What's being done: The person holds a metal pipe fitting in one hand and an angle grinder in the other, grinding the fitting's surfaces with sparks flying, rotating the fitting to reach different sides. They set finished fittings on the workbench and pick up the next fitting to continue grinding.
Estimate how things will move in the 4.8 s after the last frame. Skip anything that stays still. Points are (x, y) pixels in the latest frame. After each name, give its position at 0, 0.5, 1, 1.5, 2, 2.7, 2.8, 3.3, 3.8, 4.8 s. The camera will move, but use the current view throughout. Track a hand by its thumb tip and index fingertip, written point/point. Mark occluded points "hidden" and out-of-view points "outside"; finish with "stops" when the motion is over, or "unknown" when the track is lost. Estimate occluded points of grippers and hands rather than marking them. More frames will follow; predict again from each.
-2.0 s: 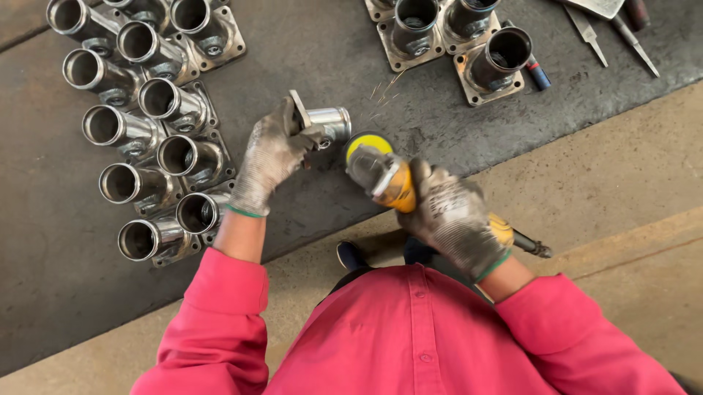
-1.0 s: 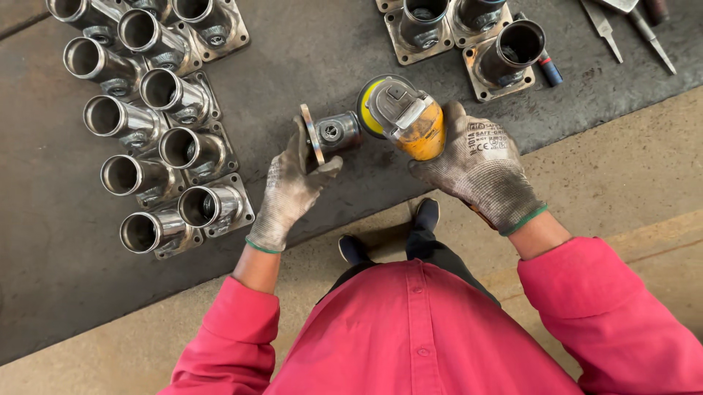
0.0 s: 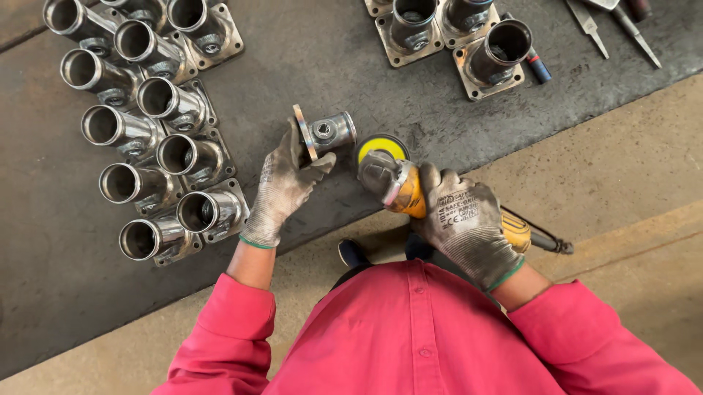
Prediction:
yellow angle grinder: (402, 187) (449, 172) (416, 180) (411, 181) (407, 171) (448, 152) (446, 156) (417, 143) (414, 178) (433, 151)
steel pipe fitting with square flange: (326, 132) (347, 166) (340, 167) (339, 164) (339, 165) (345, 152) (339, 147) (334, 147) (332, 136) (347, 154)
left hand: (333, 156)/(299, 115) (349, 204)/(321, 157) (347, 208)/(317, 158) (347, 205)/(317, 154) (349, 204)/(320, 153) (351, 185)/(304, 132) (344, 177)/(299, 126) (338, 173)/(296, 127) (323, 151)/(311, 128) (340, 176)/(314, 130)
right hand: (415, 219)/(431, 175) (437, 210)/(471, 162) (413, 210)/(443, 167) (410, 208)/(441, 167) (413, 205)/(436, 156) (436, 190)/(470, 145) (433, 192)/(466, 147) (416, 186)/(445, 141) (416, 210)/(442, 167) (428, 192)/(458, 149)

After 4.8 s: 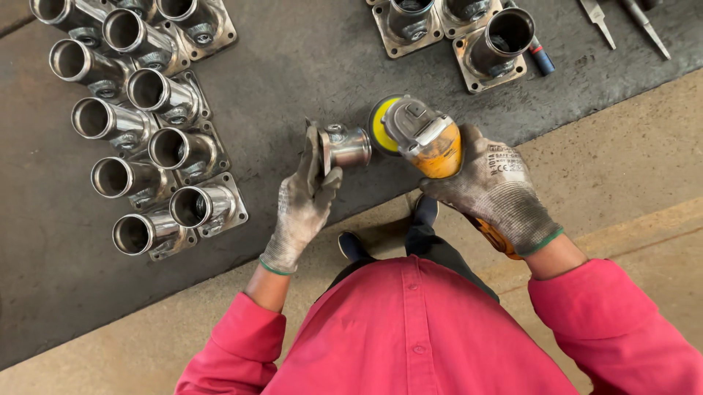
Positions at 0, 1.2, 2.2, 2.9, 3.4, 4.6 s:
yellow angle grinder: (431, 144) (415, 201) (419, 152) (427, 176) (406, 177) (453, 170)
steel pipe fitting with square flange: (343, 148) (329, 139) (334, 138) (337, 157) (332, 160) (317, 156)
left hand: (336, 170)/(309, 124) (324, 164)/(294, 101) (332, 160)/(302, 112) (333, 190)/(303, 142) (336, 198)/(315, 153) (303, 194)/(288, 164)
right hand: (425, 186)/(456, 142) (412, 237)/(441, 189) (413, 191)/(448, 147) (419, 223)/(449, 177) (402, 214)/(427, 172) (429, 209)/(450, 159)

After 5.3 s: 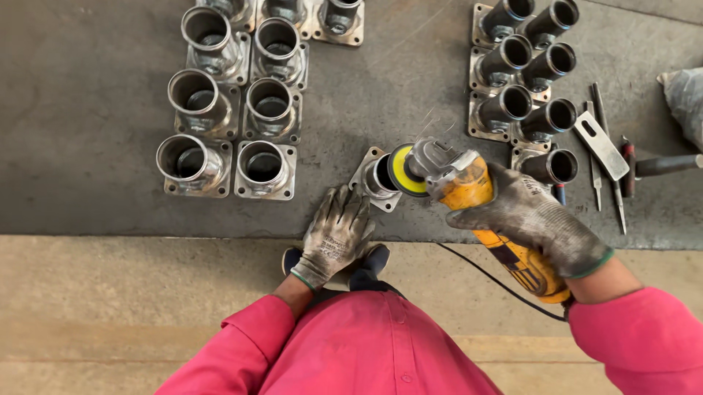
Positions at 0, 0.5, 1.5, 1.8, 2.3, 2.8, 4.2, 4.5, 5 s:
yellow angle grinder: (466, 183) (444, 203) (449, 173) (482, 201) (465, 233) (441, 185) (557, 230) (556, 226) (551, 223)
steel pipe fitting with square flange: (380, 178) (376, 177) (377, 180) (386, 178) (388, 181) (372, 181) (430, 194) (431, 190) (420, 156)
left hand: (372, 226)/(365, 197) (371, 227)/(363, 199) (376, 226)/(369, 197) (375, 227)/(368, 199) (373, 233)/(369, 203) (374, 232)/(367, 204) (446, 170)/(420, 164) (431, 184)/(412, 169) (412, 180)/(435, 132)
right hand: (449, 219)/(453, 180) (445, 245)/(441, 191) (438, 218)/(451, 156) (465, 244)/(476, 191) (439, 272)/(452, 222) (428, 229)/(442, 181) (564, 247)/(528, 215) (568, 243)/(527, 213) (564, 236)/(523, 207)

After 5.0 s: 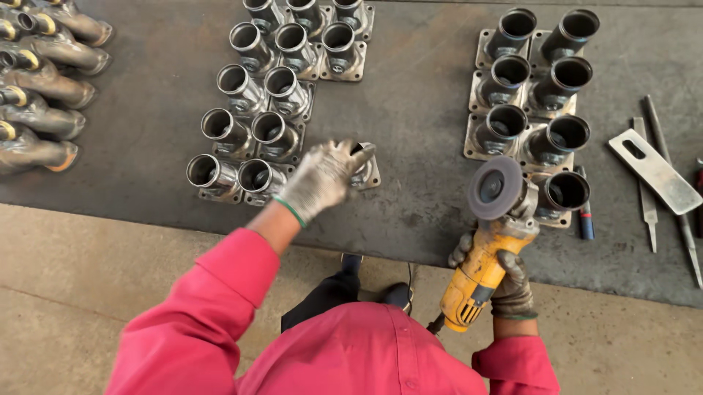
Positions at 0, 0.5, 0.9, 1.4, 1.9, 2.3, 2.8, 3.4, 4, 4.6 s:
steel pipe fitting with square flange: (358, 165) (335, 106) (337, 94) (328, 94) stops
steel pipe fitting with square flange: (497, 133) (497, 133) (497, 133) (497, 133) (471, 140) (390, 165) (392, 165) (373, 196) stops
left hand: (350, 186)/(373, 142) (325, 110)/(349, 85) (331, 96)/(348, 59) (388, 115)/(407, 85) (494, 149)/(478, 96) (391, 175)/(407, 153) (393, 181)/(380, 131) (367, 214)/(359, 194) (364, 221)/(358, 204) (371, 236)/(385, 187)

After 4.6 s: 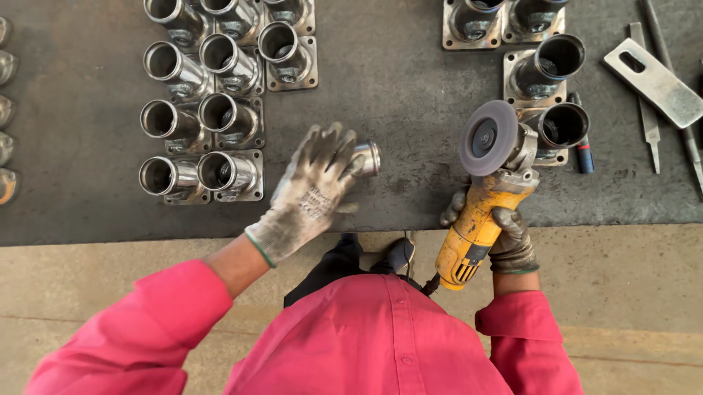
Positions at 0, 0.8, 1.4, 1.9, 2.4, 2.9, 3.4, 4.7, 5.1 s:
yellow angle grinder: (494, 193) (494, 195) (482, 202) (443, 267) (432, 255) (418, 251) (419, 252) (413, 246) (413, 244)
steel pipe fitting with square flange: (358, 160) (362, 163) (349, 167) (347, 196) stops
left hand: (357, 210)/(363, 154) (371, 190)/(366, 137) (351, 205)/(319, 120) (326, 220)/(331, 162) (337, 218)/(343, 170) (322, 217)/(339, 171) (326, 215)/(338, 176) (320, 210)/(333, 171) (335, 222)/(332, 171)
right hand: (501, 216)/(471, 178) (502, 218)/(472, 179) (473, 217)/(460, 187) (408, 284)/(442, 250) (413, 284)/(449, 251) (403, 280)/(438, 246) (403, 280)/(442, 251) (394, 274)/(436, 248) (395, 271)/(436, 247)

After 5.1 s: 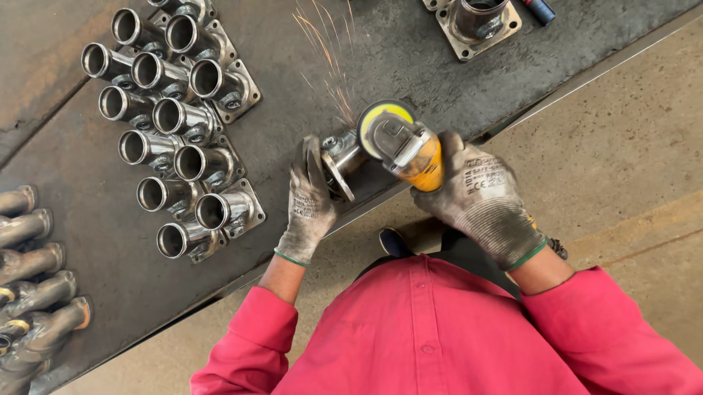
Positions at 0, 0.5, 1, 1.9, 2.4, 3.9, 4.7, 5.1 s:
yellow angle grinder: (416, 159) (407, 165) (398, 175) (399, 169) (405, 154) (396, 161) (392, 159) (389, 159)
steel pipe fitting with square flange: (344, 157) (340, 159) (336, 163) (333, 159) (334, 154) (332, 157) (328, 152) (326, 151)
left hand: (347, 191)/(311, 139) (351, 196)/(309, 140) (343, 179)/(305, 132) (350, 183)/(299, 127) (349, 185)/(297, 128) (351, 183)/(299, 124) (353, 175)/(295, 119) (355, 175)/(326, 121)
right hand: (412, 194)/(440, 150) (407, 201)/(435, 155) (400, 210)/(426, 163) (397, 206)/(421, 159) (402, 191)/(430, 147) (399, 200)/(422, 150) (393, 193)/(418, 149) (393, 195)/(415, 148)

